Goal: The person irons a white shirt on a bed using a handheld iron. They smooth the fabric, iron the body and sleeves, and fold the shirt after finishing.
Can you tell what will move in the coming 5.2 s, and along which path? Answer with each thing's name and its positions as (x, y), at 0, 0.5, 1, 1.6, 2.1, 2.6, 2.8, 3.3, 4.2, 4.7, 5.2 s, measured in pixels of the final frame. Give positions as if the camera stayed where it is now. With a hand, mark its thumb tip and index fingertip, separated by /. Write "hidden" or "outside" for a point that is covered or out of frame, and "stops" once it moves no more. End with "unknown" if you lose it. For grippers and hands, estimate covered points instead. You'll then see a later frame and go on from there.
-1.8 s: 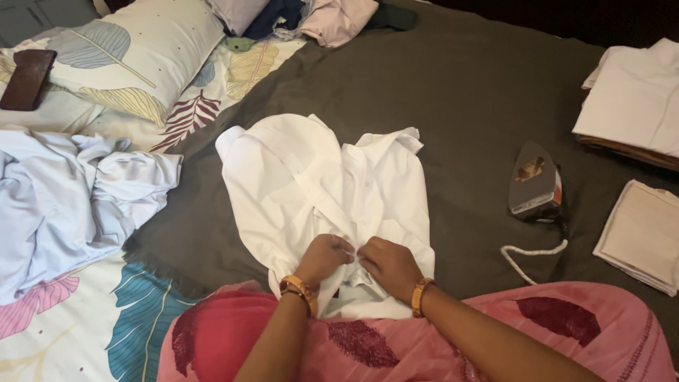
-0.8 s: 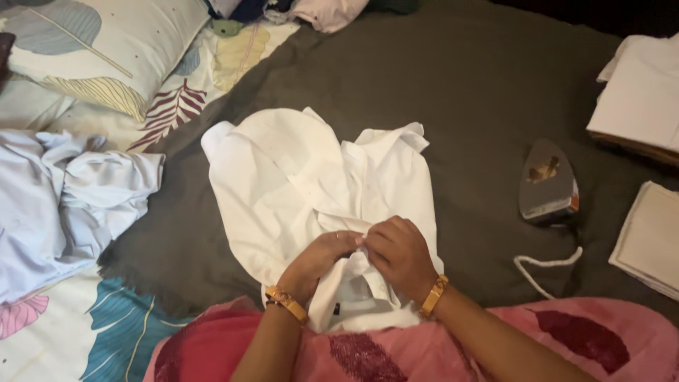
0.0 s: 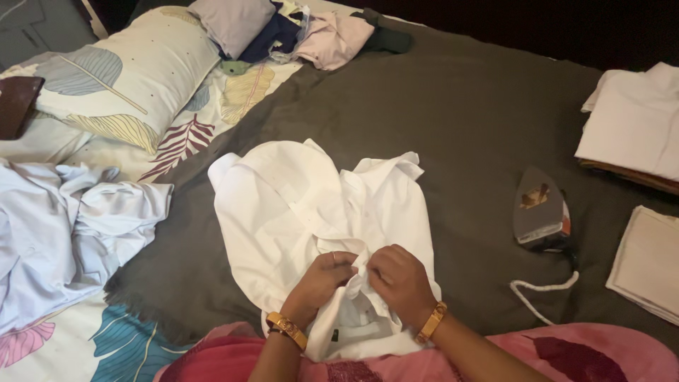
white button-up shirt: (325, 236) (324, 235) (325, 236) (324, 248) (322, 255) (321, 244) (324, 241) (319, 247) (345, 264) (332, 253) (338, 258)
left hand: (353, 271)/(360, 268) (353, 265)/(357, 265) (354, 275)/(358, 269) (352, 291)/(348, 294) (329, 306)/(327, 301) (298, 231)/(286, 227) (293, 219)/(287, 214) (278, 212)/(272, 208) (330, 189)/(318, 178) (389, 265)/(368, 250) (342, 242)/(342, 237)
right hand: (371, 273)/(374, 269) (368, 274)/(366, 268) (364, 276)/(366, 274) (361, 298)/(361, 294) (357, 323)/(348, 312) (352, 237)/(351, 229) (343, 253)/(346, 242) (339, 228)/(339, 225) (401, 220)/(400, 214) (385, 265)/(383, 271) (371, 268)/(366, 259)

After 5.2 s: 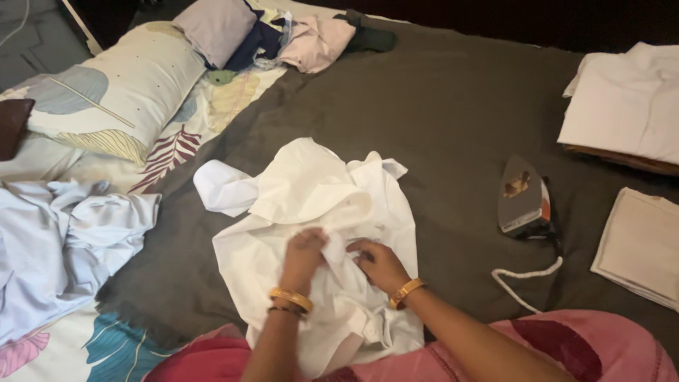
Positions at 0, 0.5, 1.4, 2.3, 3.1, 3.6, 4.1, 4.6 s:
white button-up shirt: (324, 253) (321, 251) (312, 249) (309, 237) (315, 237) (313, 238) (316, 242) (317, 243)
left hand: (327, 237)/(326, 232) (310, 231)/(308, 225) (365, 211)/(357, 206) (361, 226)/(345, 215) (370, 221)/(365, 218) (364, 224)/(371, 222) (375, 225)/(373, 223) (377, 229)/(375, 227)
right hand: (356, 261)/(351, 252) (342, 262)/(343, 250) (414, 198)/(416, 199) (389, 215)/(390, 212) (379, 219)/(380, 219) stops

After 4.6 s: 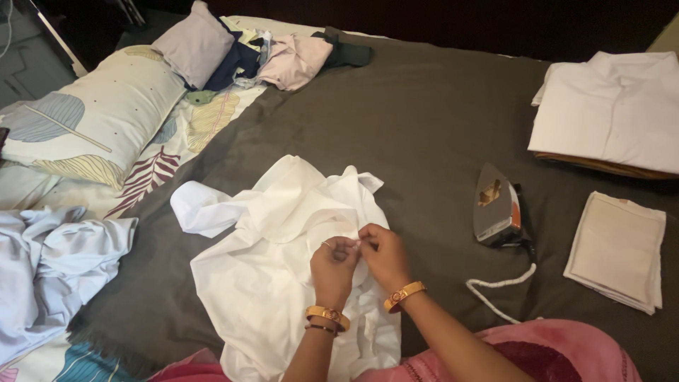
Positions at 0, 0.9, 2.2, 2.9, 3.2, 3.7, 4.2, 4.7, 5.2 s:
white button-up shirt: (295, 265) (297, 268) (295, 262) (286, 256) (298, 256) (296, 251) (288, 250) (277, 254) (274, 256)
left hand: (356, 248)/(354, 246) (359, 254)/(353, 246) (353, 254)/(349, 249) (314, 255)/(292, 246) (289, 256)/(293, 250) (308, 243)/(310, 249) (314, 237)/(315, 247) (327, 238)/(314, 233) (328, 241)/(320, 239)
right hand: (360, 242)/(360, 238) (362, 243)/(374, 226) (359, 248)/(377, 238) (336, 317)/(330, 307) (345, 312)/(344, 314) (362, 249)/(367, 239) (353, 221)/(357, 221) (342, 239)/(348, 238) (333, 246)/(340, 249)

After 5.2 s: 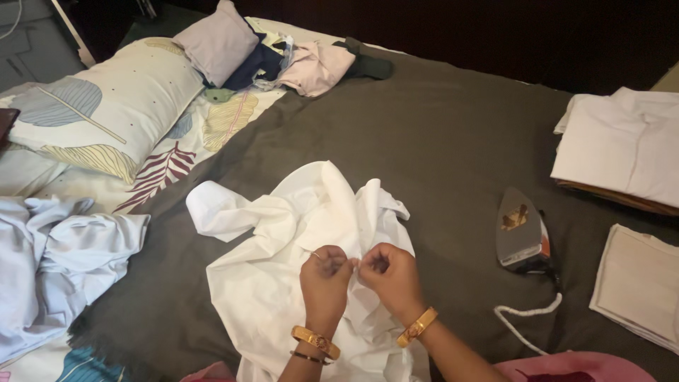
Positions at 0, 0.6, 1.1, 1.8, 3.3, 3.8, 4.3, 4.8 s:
white button-up shirt: (297, 271) (295, 273) (295, 274) (299, 274) (308, 265) (309, 269) (311, 267) (315, 262)
left hand: (354, 259)/(346, 256) (346, 262)/(346, 257) (353, 264)/(345, 264) (362, 269)/(355, 263) (329, 267)/(316, 282) (342, 282)/(325, 299) (345, 283)/(326, 294) (355, 278)/(353, 287)
right hand: (359, 265)/(366, 268) (363, 260)/(365, 262) (355, 266)/(355, 265) (365, 265)/(364, 262) (362, 281)/(369, 278) (364, 282)/(369, 275) (367, 275)/(371, 274) (365, 269)/(364, 262)

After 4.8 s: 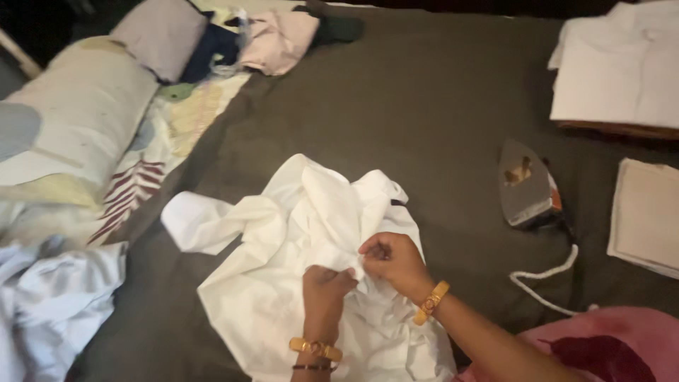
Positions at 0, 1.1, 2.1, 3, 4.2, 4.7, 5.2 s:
white button-up shirt: (308, 263) (303, 262) (300, 266) stops
left hand: (353, 273)/(352, 283) (354, 263)/(338, 274) (344, 259)/(346, 260) (343, 266)/(345, 257) (344, 260)/(341, 257) (345, 260)/(336, 253) (346, 259)/(341, 251)
right hand: (363, 262)/(361, 255) (362, 260)/(363, 252) (358, 263)/(361, 258) (357, 261)/(366, 257) (347, 260)/(350, 250) (351, 263)/(345, 233) (356, 260)/(350, 232)

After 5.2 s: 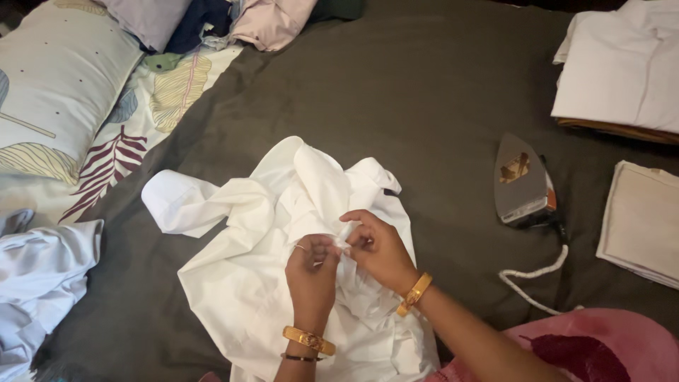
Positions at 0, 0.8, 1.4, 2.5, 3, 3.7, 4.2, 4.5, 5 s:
white button-up shirt: (283, 258) (287, 260) (288, 260) (289, 274) (291, 277) (297, 271) (287, 282) (289, 278) (262, 280)
left hand: (336, 251)/(331, 243) (345, 255)/(336, 247) (341, 256)/(332, 247) (346, 256)/(342, 245) (354, 278)/(347, 266) (252, 201)/(177, 166) (406, 374)/(352, 332) (346, 308)/(332, 279) (152, 293)/(114, 313)
right hand: (347, 253)/(341, 224) (348, 256)/(353, 237) (342, 254)/(348, 239) (375, 233)/(386, 222) (357, 265)/(361, 255) (378, 289)/(365, 267) (366, 276)/(360, 269) (355, 273)/(346, 262) (365, 304)/(357, 255)

